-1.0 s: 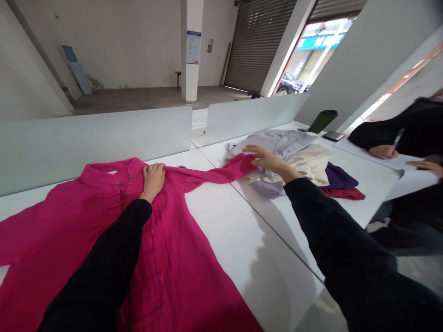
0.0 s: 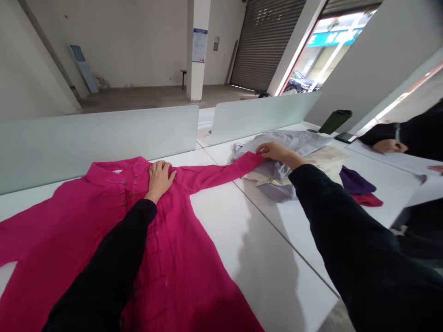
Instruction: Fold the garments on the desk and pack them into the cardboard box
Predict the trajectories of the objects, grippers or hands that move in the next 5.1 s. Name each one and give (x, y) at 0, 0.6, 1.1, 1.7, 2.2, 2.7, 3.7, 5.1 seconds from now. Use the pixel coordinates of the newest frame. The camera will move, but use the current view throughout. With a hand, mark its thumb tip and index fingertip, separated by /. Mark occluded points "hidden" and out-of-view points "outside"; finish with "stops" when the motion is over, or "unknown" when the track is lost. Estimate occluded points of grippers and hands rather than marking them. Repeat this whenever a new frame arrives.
pink button-up shirt: (144, 249) (142, 243) (137, 243) (116, 260) (123, 232) (122, 222) (124, 214) (133, 217)
left hand: (174, 172)/(172, 167) (169, 167)/(166, 162) (168, 165)/(167, 163) (42, 158)/(72, 170) (48, 165)/(49, 164) (110, 166)/(111, 155) (156, 137)/(157, 134) outside
right hand: (261, 157)/(258, 154) (258, 164)/(256, 159) (252, 140)/(255, 142) (48, 152)/(50, 156) (171, 159)/(165, 157) (174, 138)/(170, 138) (181, 152)/(177, 150) (144, 165)/(140, 166)

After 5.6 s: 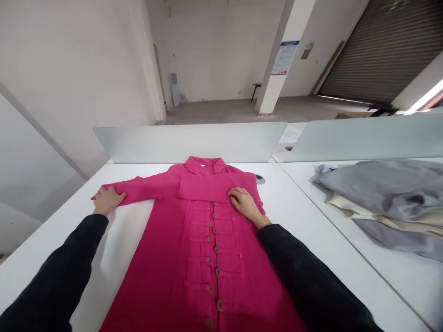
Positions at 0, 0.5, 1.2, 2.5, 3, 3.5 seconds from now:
pink button-up shirt: (209, 235) (211, 236) (212, 229) (219, 264) (219, 259) (218, 267)
right hand: (232, 197)/(226, 197) (234, 190)/(230, 190) (238, 179)/(240, 176) outside outside outside

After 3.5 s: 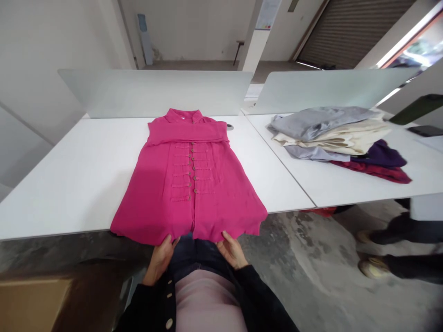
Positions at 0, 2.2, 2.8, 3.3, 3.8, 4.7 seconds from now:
pink button-up shirt: (191, 177) (186, 149) (198, 185) (199, 190) (196, 190) (195, 192)
left hand: (173, 235)/(173, 226) (153, 148)/(147, 148) (147, 174)/(142, 174) (149, 157)/(145, 157) (151, 159)/(150, 159) (145, 150)/(143, 151)

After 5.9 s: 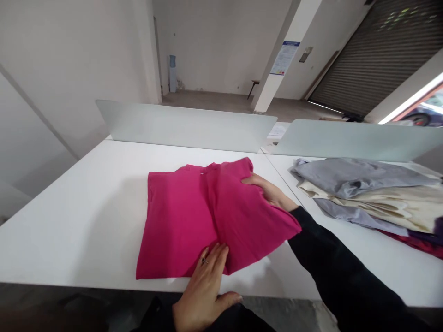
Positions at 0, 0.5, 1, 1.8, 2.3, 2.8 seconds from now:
pink button-up shirt: (211, 219) (180, 226) (178, 228) (186, 240) (161, 278) outside
left hand: (237, 298)/(228, 249) (170, 259)/(176, 244) (169, 265)/(172, 271) (176, 294)/(179, 282) outside/(117, 325) unknown
right hand: (238, 182)/(236, 175) (183, 187)/(180, 182) (196, 185)/(202, 167) (182, 198)/(179, 192) (154, 223)/(147, 221) unknown

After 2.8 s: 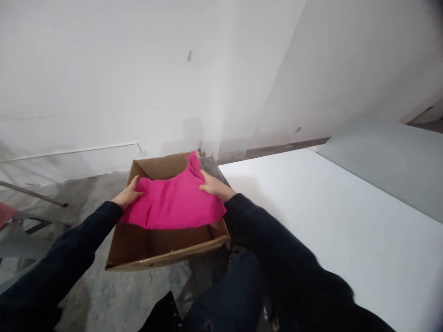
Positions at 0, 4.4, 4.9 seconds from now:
pink button-up shirt: (174, 200) (146, 207) (146, 207)
open cardboard box: (166, 231) (139, 215) (165, 213)

